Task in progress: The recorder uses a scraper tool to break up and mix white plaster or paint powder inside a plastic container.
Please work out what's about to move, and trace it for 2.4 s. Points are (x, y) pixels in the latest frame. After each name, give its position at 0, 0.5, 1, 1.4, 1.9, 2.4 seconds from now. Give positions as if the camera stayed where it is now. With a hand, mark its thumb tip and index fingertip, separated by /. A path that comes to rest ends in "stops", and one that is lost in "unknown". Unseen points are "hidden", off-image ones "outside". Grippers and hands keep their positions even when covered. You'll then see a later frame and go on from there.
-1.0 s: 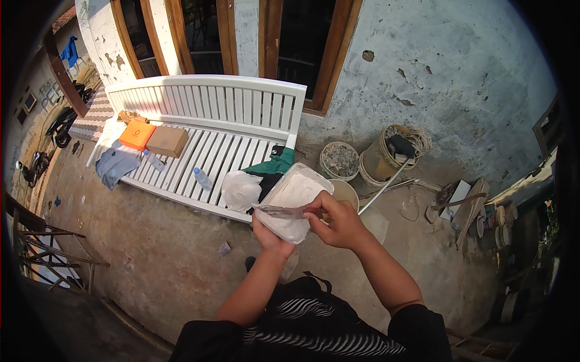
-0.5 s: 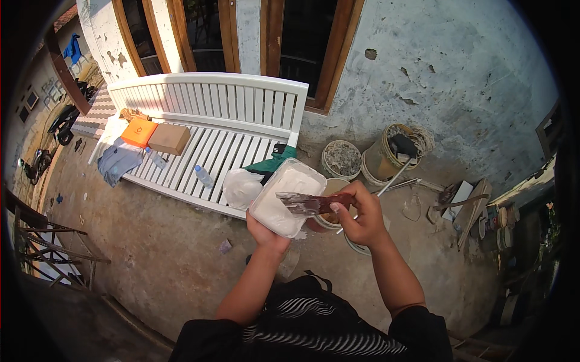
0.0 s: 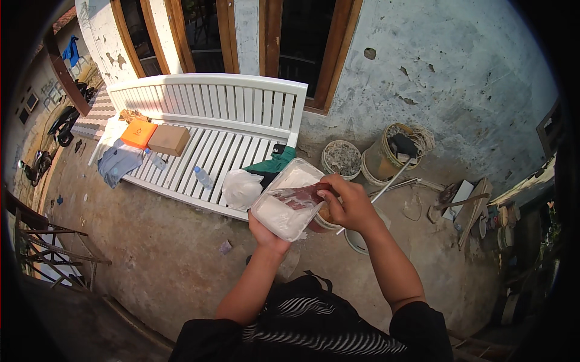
red scraper: (303, 195) (297, 179) (300, 180) (316, 189) (281, 209) (313, 188)
right hand: (321, 194)/(320, 184) (316, 180)/(319, 172) (314, 186)/(318, 179) (328, 193)/(330, 187) (300, 206)/(303, 198) (323, 197)/(326, 189)

